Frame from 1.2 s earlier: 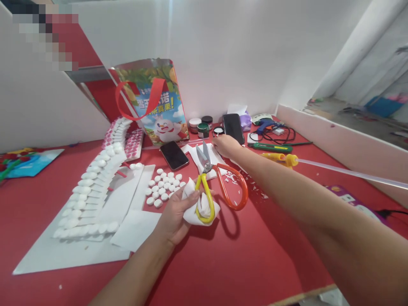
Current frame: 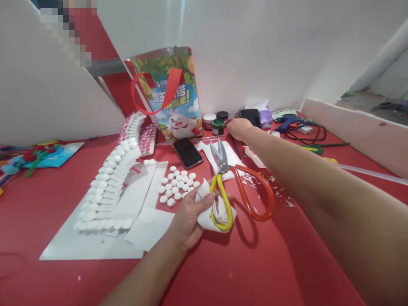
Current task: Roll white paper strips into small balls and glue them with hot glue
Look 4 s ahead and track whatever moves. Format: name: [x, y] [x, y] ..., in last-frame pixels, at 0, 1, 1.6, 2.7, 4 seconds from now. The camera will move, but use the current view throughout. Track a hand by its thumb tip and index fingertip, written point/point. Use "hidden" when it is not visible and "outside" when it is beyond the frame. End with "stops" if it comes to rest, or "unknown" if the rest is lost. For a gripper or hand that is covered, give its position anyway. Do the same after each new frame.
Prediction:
crumpled white tissue: [214, 209] [217, 199] [216, 199] [214, 198] [210, 196]
small white paper strip: [254, 157] [281, 186] [272, 192] hidden hidden
left hand: [221, 192]/[218, 180] [228, 186]/[222, 187] [225, 186]/[221, 185] [215, 185]/[218, 183] [214, 186]/[215, 181]
right hand: [227, 135]/[228, 130] [281, 182]/[274, 186] [277, 189]/[273, 195] unknown

